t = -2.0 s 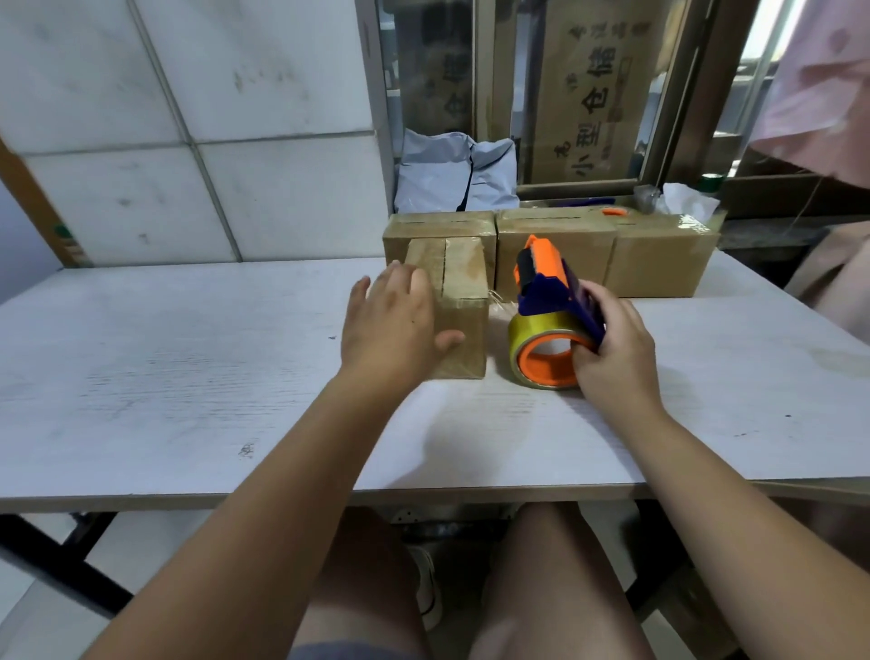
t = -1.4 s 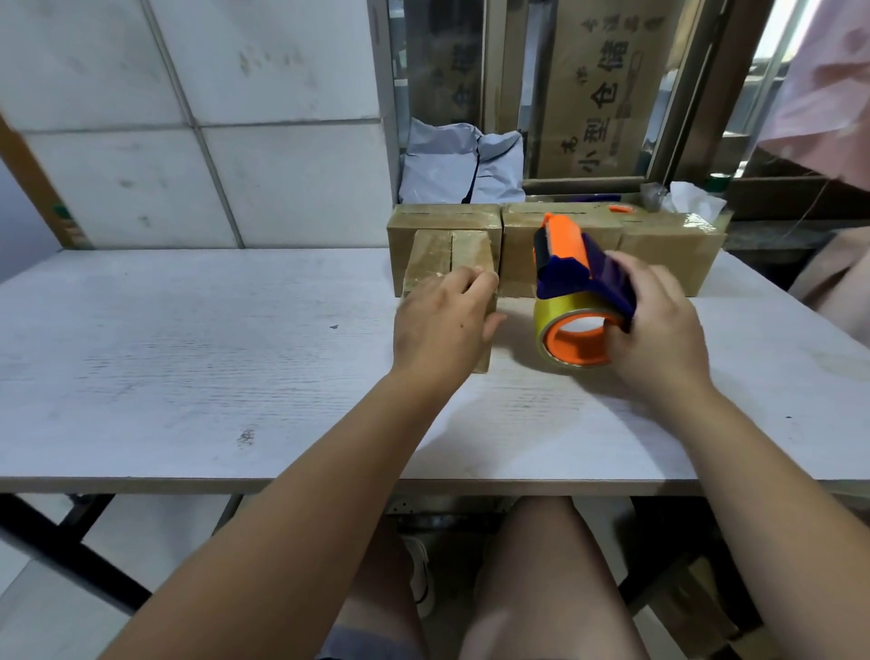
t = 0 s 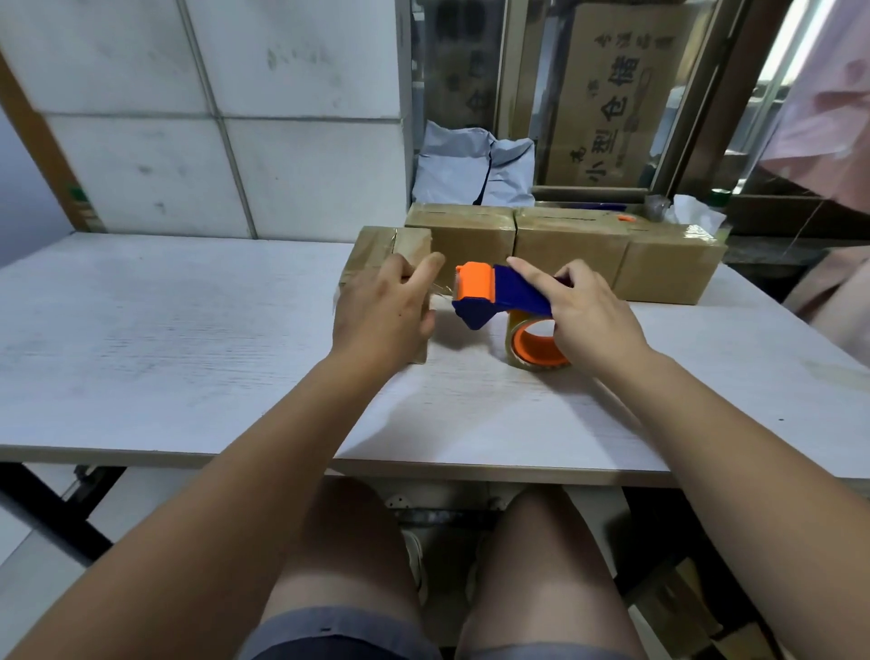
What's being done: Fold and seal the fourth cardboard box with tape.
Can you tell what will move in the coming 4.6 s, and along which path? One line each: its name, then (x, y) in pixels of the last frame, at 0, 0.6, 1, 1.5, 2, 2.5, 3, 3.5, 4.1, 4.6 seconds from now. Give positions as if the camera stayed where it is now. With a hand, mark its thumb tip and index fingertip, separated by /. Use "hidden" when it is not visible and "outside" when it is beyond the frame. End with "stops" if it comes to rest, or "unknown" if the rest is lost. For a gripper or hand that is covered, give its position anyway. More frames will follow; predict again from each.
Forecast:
small brown cardboard box: (387, 293) (387, 295) (392, 291) (398, 291) (413, 292) (418, 293) stops
blue and orange tape dispenser with yellow roll: (517, 310) (513, 306) (516, 297) (515, 351) (532, 371) (562, 364) (576, 344) (580, 324) (592, 327) (603, 324)
left hand: (426, 295)/(429, 248) (436, 339)/(441, 283) (456, 331)/(451, 276) (463, 376)/(445, 325) (465, 374)/(450, 327) (471, 328)/(450, 330) (473, 341)/(456, 317) (456, 307)/(451, 285) (466, 336)/(479, 290) (349, 269)/(350, 261)
right hand: (559, 307)/(518, 245) (534, 279)/(481, 239) (518, 260)/(464, 246) (531, 325)/(505, 344) (567, 360)/(540, 366) (570, 377)/(564, 381) (596, 365)/(583, 366) (604, 341)/(592, 336) (611, 329)/(615, 305) (515, 252)/(511, 224)

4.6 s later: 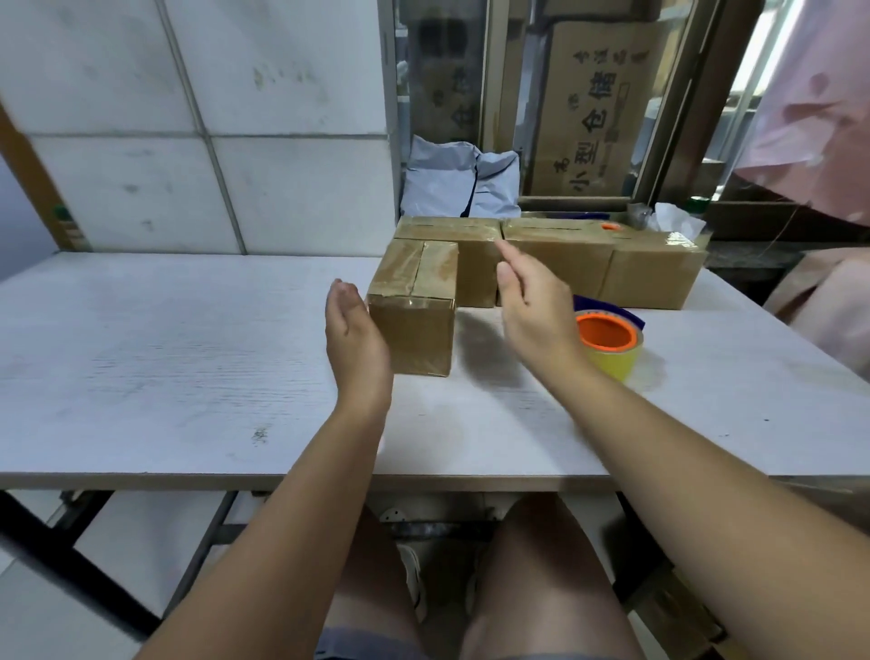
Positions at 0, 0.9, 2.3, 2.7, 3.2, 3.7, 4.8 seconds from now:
left hand: (340, 284)/(340, 276) (349, 285)/(392, 291) (394, 311)/(399, 301) (402, 309)/(396, 301) (402, 307)/(394, 301) (411, 316)/(395, 299) (421, 303)/(420, 281)
right hand: (503, 264)/(498, 236) (459, 345)/(471, 277) (474, 311)/(461, 277) (470, 310)/(461, 276) (466, 303)/(462, 276) (464, 304)/(459, 287) (451, 307)/(460, 292)

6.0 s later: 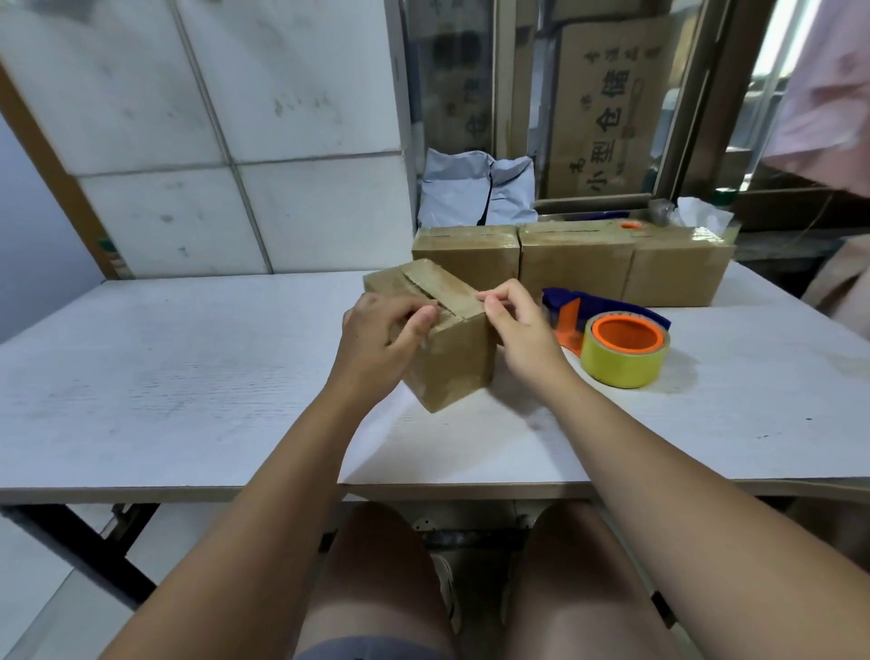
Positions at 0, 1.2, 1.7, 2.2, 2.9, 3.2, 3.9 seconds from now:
small brown cardboard box: (432, 333) (430, 356) (425, 357) (387, 325) (322, 256) (341, 250) (365, 270)
left hand: (434, 304)/(443, 306) (360, 331)/(358, 311) (355, 333)/(355, 323) (282, 295)/(292, 285) (254, 219)/(250, 211) (289, 214)/(282, 205) (344, 272)/(327, 259)
right hand: (485, 294)/(476, 306) (497, 305)/(466, 291) (491, 306)/(461, 293) (404, 302)/(436, 246) (358, 253)/(360, 228) (379, 246)/(379, 220) (411, 277)/(411, 245)

